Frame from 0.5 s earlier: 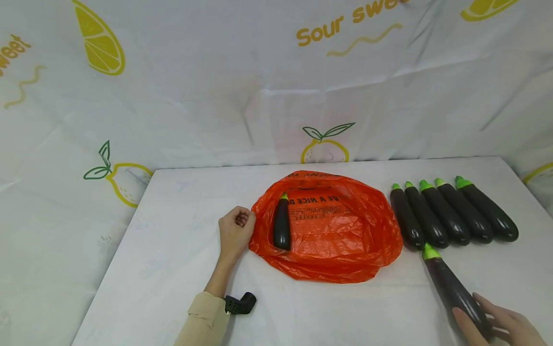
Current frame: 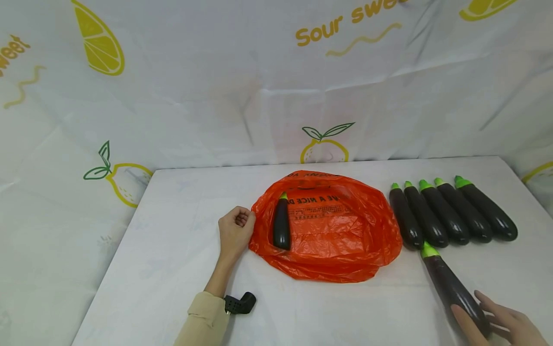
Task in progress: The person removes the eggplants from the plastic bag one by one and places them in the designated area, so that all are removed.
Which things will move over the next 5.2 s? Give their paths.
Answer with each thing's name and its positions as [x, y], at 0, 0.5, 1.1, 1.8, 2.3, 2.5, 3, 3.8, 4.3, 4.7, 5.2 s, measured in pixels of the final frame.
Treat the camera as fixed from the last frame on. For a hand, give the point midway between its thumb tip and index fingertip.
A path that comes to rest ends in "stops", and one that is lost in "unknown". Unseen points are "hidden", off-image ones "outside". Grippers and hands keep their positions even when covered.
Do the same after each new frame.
dark purple eggplant with green stem: [282, 223] [282, 223] [282, 223] [282, 223] [282, 223] [282, 223] [282, 223] [282, 223] [282, 221] [283, 220] [302, 222]

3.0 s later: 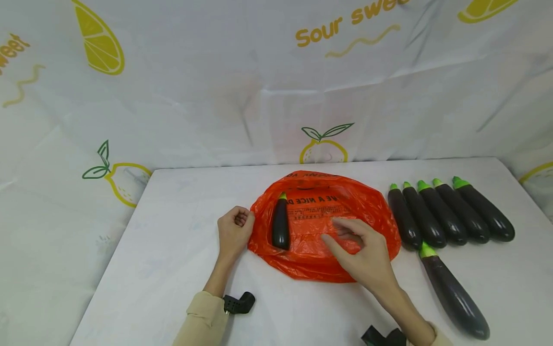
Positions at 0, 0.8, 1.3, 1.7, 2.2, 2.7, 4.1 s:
dark purple eggplant with green stem: [280, 223] [280, 223] [281, 221] [282, 220] [301, 222] [315, 226] [335, 234]
right hand: [333, 231] [292, 226] [287, 227] [288, 228] [309, 232] [324, 235] [345, 244]

